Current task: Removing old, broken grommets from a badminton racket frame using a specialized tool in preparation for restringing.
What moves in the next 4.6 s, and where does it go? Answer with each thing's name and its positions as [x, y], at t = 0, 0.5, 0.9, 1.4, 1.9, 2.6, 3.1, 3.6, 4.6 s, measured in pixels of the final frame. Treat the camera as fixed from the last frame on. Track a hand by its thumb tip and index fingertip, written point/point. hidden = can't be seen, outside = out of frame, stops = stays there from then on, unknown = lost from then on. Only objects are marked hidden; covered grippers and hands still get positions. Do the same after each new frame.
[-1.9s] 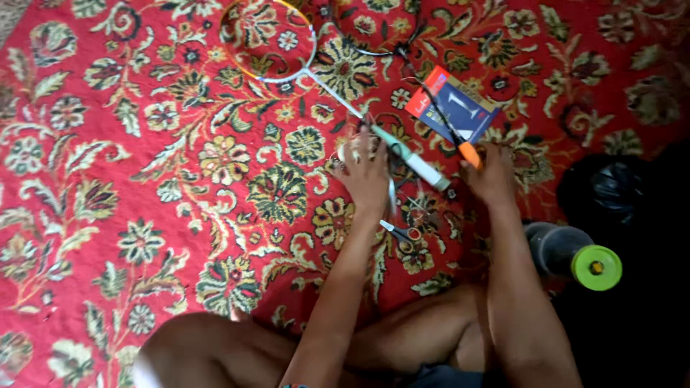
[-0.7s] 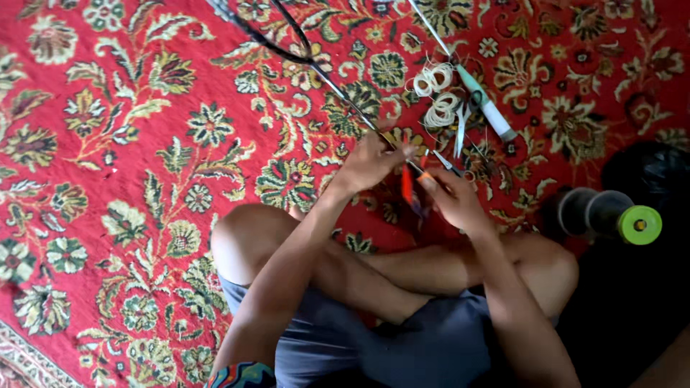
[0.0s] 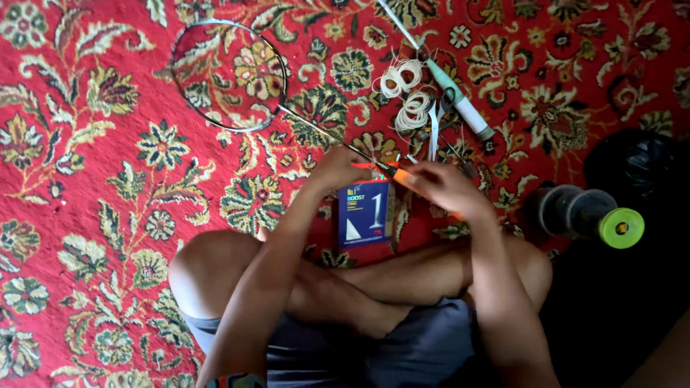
black badminton racket with orange grip: [302, 120] [289, 116] [296, 113] [299, 113] [298, 107] [305, 103] [306, 103] [310, 104] [317, 109]
blue and red Li-Ning string packet: [364, 207] [350, 201] [348, 204] [347, 205] [347, 204] [349, 203] [350, 210] [332, 190] [334, 189]
small black-handled scissors: [437, 167] [437, 167] [422, 175] [374, 197] [375, 190] [369, 190] [366, 189] [425, 163] hidden
left hand: [376, 176]/[370, 173] [357, 174]/[352, 157] [358, 179]/[352, 161] [360, 176]/[355, 160] [361, 178]/[355, 160] [360, 175]/[355, 161] [360, 184]/[353, 168] [322, 155]/[312, 134] [353, 146]/[351, 136]
right hand: [409, 178]/[406, 171] [433, 187]/[445, 178] [430, 190]/[441, 185] [387, 203]/[389, 201] [379, 189]/[384, 200] [370, 186]/[375, 196] [367, 186]/[377, 196] [423, 182]/[436, 184] [416, 194]/[408, 173]

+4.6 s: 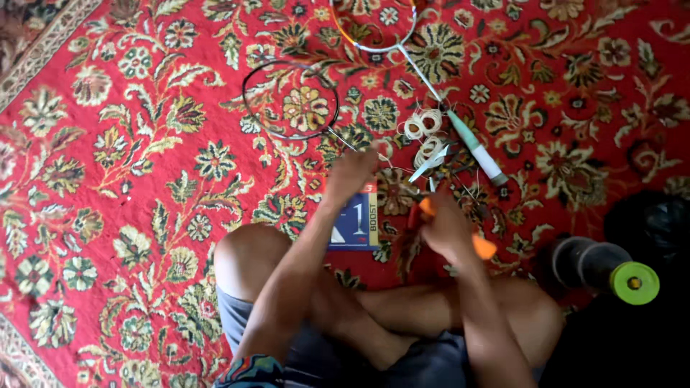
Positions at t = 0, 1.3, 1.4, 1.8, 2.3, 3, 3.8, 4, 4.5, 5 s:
black badminton racket with orange grip: [345, 142] [436, 152] [440, 152] [444, 147] [438, 136] [453, 135] [463, 157] [468, 154] [385, 163] [367, 150]
left hand: [372, 174]/[371, 166] [282, 124]/[285, 102] [280, 125]/[289, 102] [284, 124]/[291, 103] [274, 123]/[279, 102] [280, 123]/[283, 107] [289, 154]/[301, 154] [330, 173]/[297, 148] [403, 176]/[387, 159] [384, 167]/[369, 154]
right hand: [425, 226]/[421, 206] [453, 169]/[457, 166] [457, 168]/[463, 162] [465, 163]/[472, 161] [457, 150]/[465, 147] [479, 147]/[485, 142] [414, 186]/[426, 166] [419, 188]/[435, 169] [395, 201]/[395, 187] [469, 185]/[474, 173]

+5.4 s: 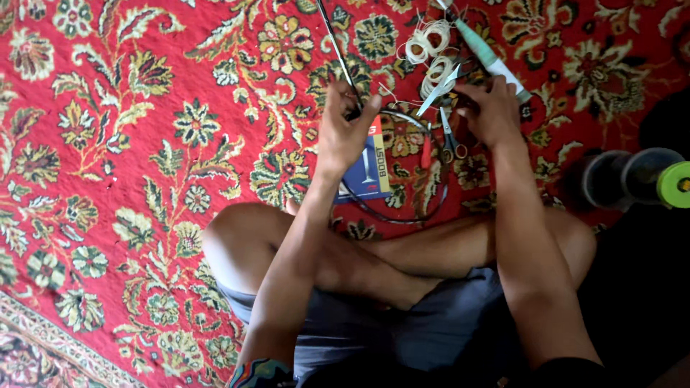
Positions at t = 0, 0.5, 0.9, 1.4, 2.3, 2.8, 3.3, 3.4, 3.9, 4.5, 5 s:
black badminton racket with orange grip: [350, 86] [316, 95] [306, 84] [315, 72] stops
blue and red Li-Ning string packet: [365, 164] [365, 164] [369, 122] [375, 104] stops
black and gold grommet remover tool: hidden hidden hidden [444, 147] [430, 154] [420, 156] [420, 158] [421, 158] [425, 156] [426, 154] [432, 143]
left hand: [376, 101]/[357, 98] [339, 103]/[325, 104] [332, 95]/[319, 97] [351, 90]/[336, 75] [370, 95]/[325, 69] [370, 96]/[326, 74] stops
right hand: [465, 107]/[457, 88] [445, 116]/[452, 101] [370, 141]/[399, 132] [412, 156]/[414, 143] [434, 165]/[424, 127] [428, 166]/[413, 131] [426, 161]/[414, 135] [427, 160]/[415, 135] [435, 164]/[414, 128] [434, 158]/[419, 132] [432, 152]/[425, 125]

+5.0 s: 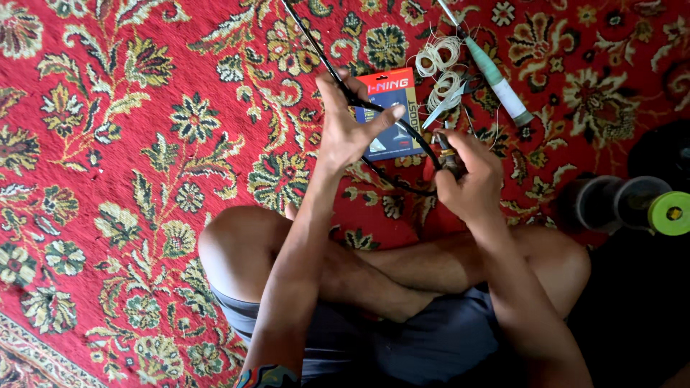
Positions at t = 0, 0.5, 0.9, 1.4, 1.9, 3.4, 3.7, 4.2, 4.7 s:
black badminton racket with orange grip: [336, 79] [342, 79] [348, 79] stops
left hand: [398, 108]/[353, 84] [404, 110]/[357, 87] [414, 117]/[365, 77] stops
right hand: [448, 166]/[443, 138] [451, 172]/[436, 135] [450, 174]/[428, 138] [456, 179]/[431, 135] [458, 181]/[432, 133] [455, 181]/[432, 135] [455, 174]/[434, 140] [448, 170]/[429, 140] [455, 179]/[445, 127]

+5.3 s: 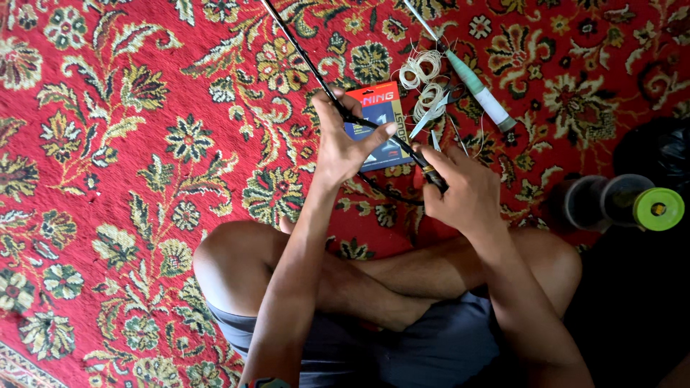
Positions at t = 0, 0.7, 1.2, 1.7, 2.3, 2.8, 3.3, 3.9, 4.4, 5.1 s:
black badminton racket with orange grip: [331, 98] [333, 97] [335, 96] [334, 94] [335, 95] [335, 97] [346, 98] stops
black and gold grommet remover tool: [430, 172] [431, 172] [449, 164] [431, 171] [429, 173] [432, 166] [432, 170] [432, 174] stops
left hand: [393, 126]/[344, 91] [395, 128]/[345, 93] [399, 133]/[348, 92] [400, 131]/[349, 90] [399, 131]/[349, 94] [398, 132]/[349, 95] [406, 139]/[358, 98] [408, 139]/[361, 99] [395, 127]/[361, 99] [400, 130]/[363, 99]
right hand: [438, 187]/[416, 150] [430, 183]/[417, 159] [454, 179]/[444, 141] [440, 187]/[418, 150] [439, 184]/[419, 155] [428, 180]/[419, 153] [442, 186]/[424, 152] [443, 187]/[423, 152] [435, 181]/[420, 160] [430, 181]/[419, 160]

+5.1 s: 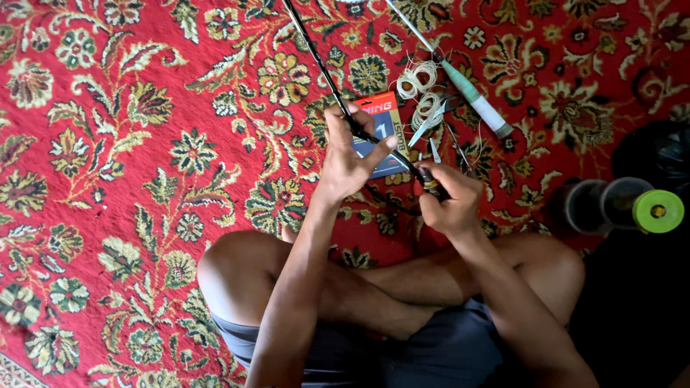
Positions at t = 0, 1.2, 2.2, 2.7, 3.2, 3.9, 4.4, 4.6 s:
black badminton racket with orange grip: [343, 110] [345, 145] [350, 146] [348, 144] [351, 145] [353, 141] [362, 143] [363, 142]
black and gold grommet remover tool: [430, 184] [431, 214] [430, 213] [427, 205] [430, 207] [451, 192] [436, 205] [434, 204]
left hand: [396, 140]/[360, 111] [402, 182]/[365, 159] [402, 177]/[367, 149] [399, 174]/[364, 147] [400, 176]/[367, 147] [392, 170]/[365, 140] [402, 175]/[376, 143] [401, 174]/[376, 142]
right hand: [428, 190]/[416, 169] [443, 230]/[421, 190] [444, 222]/[415, 189] [433, 214]/[413, 188] [443, 218]/[418, 186] [455, 206]/[442, 155] [449, 219]/[420, 183] [447, 221]/[416, 182]

